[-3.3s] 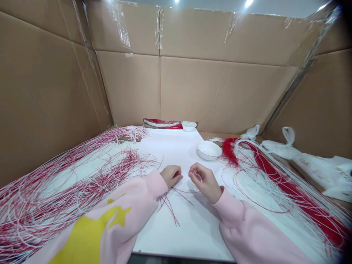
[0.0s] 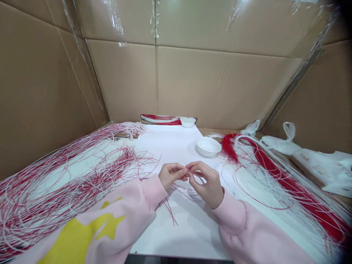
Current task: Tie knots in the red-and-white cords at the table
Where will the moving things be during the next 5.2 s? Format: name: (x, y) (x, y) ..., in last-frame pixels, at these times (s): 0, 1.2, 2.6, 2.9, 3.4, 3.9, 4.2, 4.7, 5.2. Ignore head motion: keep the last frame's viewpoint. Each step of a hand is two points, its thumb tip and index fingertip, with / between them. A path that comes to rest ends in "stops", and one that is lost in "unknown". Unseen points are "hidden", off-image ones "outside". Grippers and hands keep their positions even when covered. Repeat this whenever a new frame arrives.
left hand: (188, 171)/(188, 172) (183, 167)/(181, 170) (176, 157)/(174, 160) (176, 158)/(174, 161) (175, 156)/(173, 158) (176, 158)/(174, 160) (179, 162)/(176, 164) (183, 167)/(182, 169) (185, 175)/(185, 173)
right hand: (191, 174)/(190, 176) (190, 169)/(189, 168) (202, 155)/(198, 150) (193, 157)/(191, 150) (196, 158)/(191, 150) (192, 166)/(185, 161) (190, 170)/(181, 164) (186, 167)/(185, 169) (189, 165)/(188, 167)

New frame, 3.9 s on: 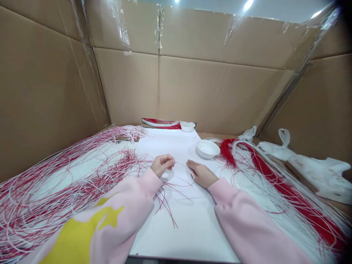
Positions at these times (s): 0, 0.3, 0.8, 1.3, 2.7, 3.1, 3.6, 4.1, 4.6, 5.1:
left hand: (177, 161)/(174, 164) (180, 165)/(177, 168) (183, 170)/(182, 173) (185, 178)/(185, 176) (187, 169)/(186, 172) (187, 169)/(187, 172) (188, 174)/(190, 175) stops
right hand: (192, 170)/(185, 164) (190, 173)/(181, 167) (186, 170)/(185, 172) (189, 168)/(188, 170) (192, 169)/(190, 170) (192, 171)/(190, 173) (194, 172)/(192, 173) stops

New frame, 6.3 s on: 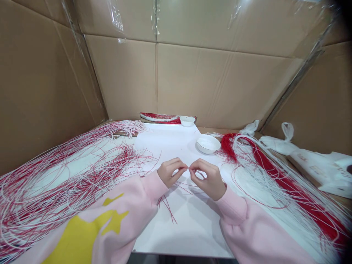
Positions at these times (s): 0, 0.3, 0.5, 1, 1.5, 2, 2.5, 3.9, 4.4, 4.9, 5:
red-and-white cord: (189, 169) (188, 169) (188, 168) (188, 168) (187, 168) (186, 169) (185, 169) (186, 168) (189, 167) (193, 176) (192, 176)
right hand: (193, 170)/(191, 173) (192, 169)/(190, 172) (192, 169)/(190, 172) (191, 168)/(190, 171) (190, 170)/(188, 170) (188, 171)/(186, 170) (188, 171)/(186, 168) (191, 169)/(189, 169) (191, 165)/(189, 165) (190, 166)/(184, 164) (191, 167)/(184, 165)

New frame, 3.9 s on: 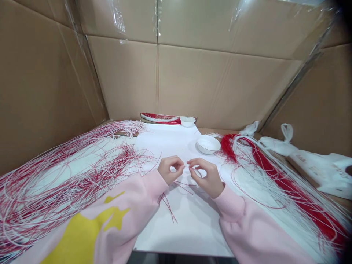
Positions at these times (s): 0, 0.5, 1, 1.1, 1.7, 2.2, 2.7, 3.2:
red-and-white cord: (187, 168) (189, 167) (193, 176) (193, 176) (191, 177) (190, 177) (192, 177) (203, 161)
left hand: (184, 167)/(184, 170) (190, 167)/(188, 169) (191, 168)/(188, 168) (191, 168)/(188, 170) (192, 171)/(188, 172) (192, 171)/(190, 173) (192, 168)/(195, 170) (188, 166)/(184, 178)
right hand: (192, 169)/(189, 169) (192, 165)/(189, 165) (191, 165)/(184, 163) (191, 167)/(184, 165) (191, 168)/(189, 173) (190, 169)/(192, 175) (193, 165)/(195, 170) (221, 148)/(221, 151)

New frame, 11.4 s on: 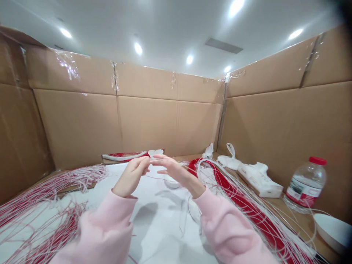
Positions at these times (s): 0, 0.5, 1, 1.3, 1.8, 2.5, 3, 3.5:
red-and-white cord: (151, 163) (153, 151) (182, 163) (164, 172) (158, 185) (153, 163) (144, 157) (152, 163)
left hand: (152, 158)/(145, 170) (102, 151)/(93, 162) (94, 167)/(93, 170) (149, 164)/(155, 159) (163, 171)/(173, 181) (145, 156)/(140, 174) (138, 150)/(136, 167) (151, 158)/(155, 174)
right hand: (161, 161)/(155, 158) (212, 137)/(217, 145) (193, 142)/(196, 156) (157, 171)/(166, 184) (144, 193)/(145, 213) (136, 220)/(150, 241) (144, 185)/(141, 188) (148, 177)/(150, 183)

